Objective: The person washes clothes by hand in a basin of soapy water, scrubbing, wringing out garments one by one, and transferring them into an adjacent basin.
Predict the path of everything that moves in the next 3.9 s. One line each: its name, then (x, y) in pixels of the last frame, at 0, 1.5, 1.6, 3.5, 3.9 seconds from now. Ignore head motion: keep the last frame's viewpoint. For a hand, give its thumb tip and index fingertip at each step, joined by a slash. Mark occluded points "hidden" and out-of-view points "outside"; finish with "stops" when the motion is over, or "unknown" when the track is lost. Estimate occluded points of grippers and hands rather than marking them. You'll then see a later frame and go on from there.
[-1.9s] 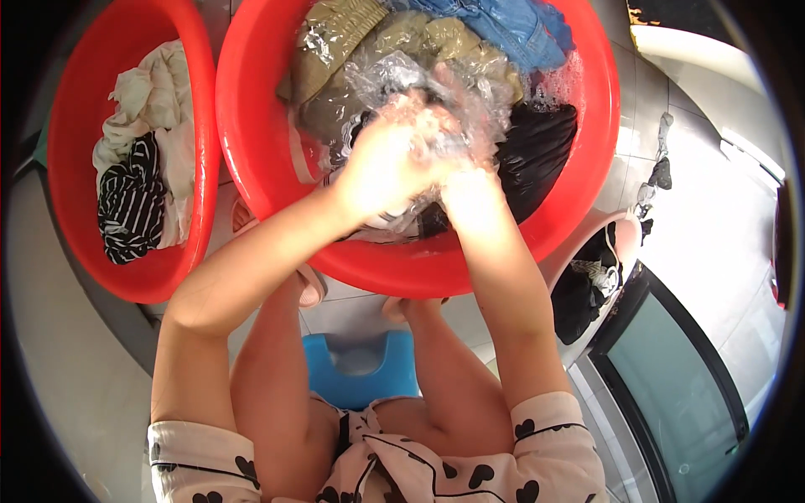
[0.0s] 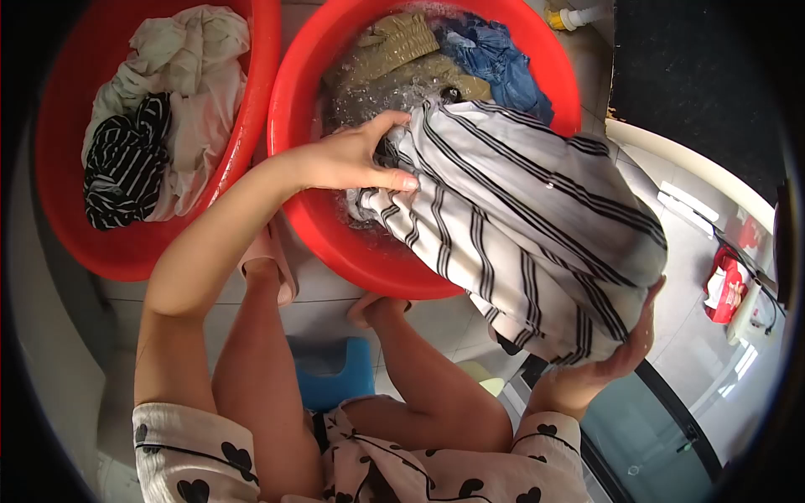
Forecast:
white garment with black stripes: (518, 224) (497, 192) (514, 206) (525, 232) (487, 207)
left hand: (407, 182)/(398, 125) (402, 96)/(391, 83) (415, 96)/(410, 87) (425, 172)/(428, 127) (446, 236)/(458, 198)
right hand: (609, 309)/(632, 256) (576, 217)/(568, 182) (607, 269)/(616, 225) (622, 343)/(614, 260) (463, 228)/(453, 206)

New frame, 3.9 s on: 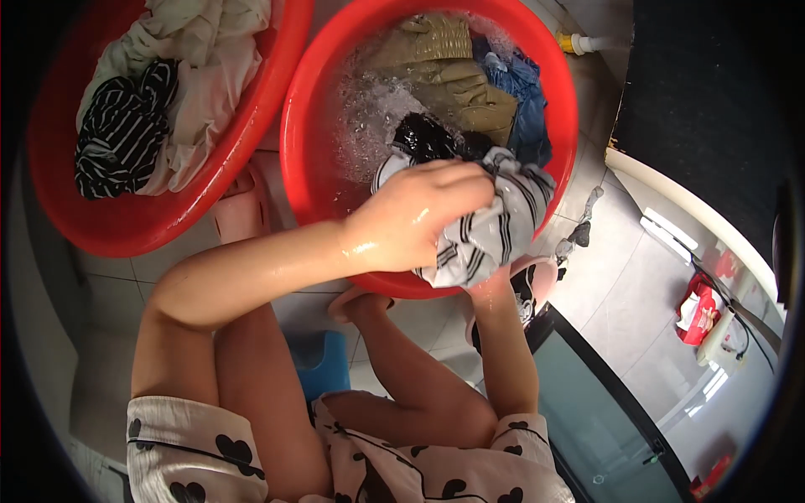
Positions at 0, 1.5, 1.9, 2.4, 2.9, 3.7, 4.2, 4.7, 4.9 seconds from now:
white garment with black stripes: (493, 216) (494, 231) (481, 268) (450, 314) (452, 231) (224, 63) stops
left hand: (453, 240)/(470, 206) (469, 217)/(464, 196) (468, 200)/(474, 219) (460, 230)/(447, 244) (409, 194)/(423, 223) (86, 180)/(79, 133) (327, 153)/(356, 126) (493, 308)/(522, 281) outside/(569, 436)
right hand: (463, 233)/(454, 211) (474, 216)/(483, 188) (536, 265)/(532, 236) (442, 341)/(468, 315) (458, 240)/(467, 213) (153, 63)/(195, 22) (423, 187)/(419, 167) (495, 323)/(515, 252) (567, 448)/(582, 377)

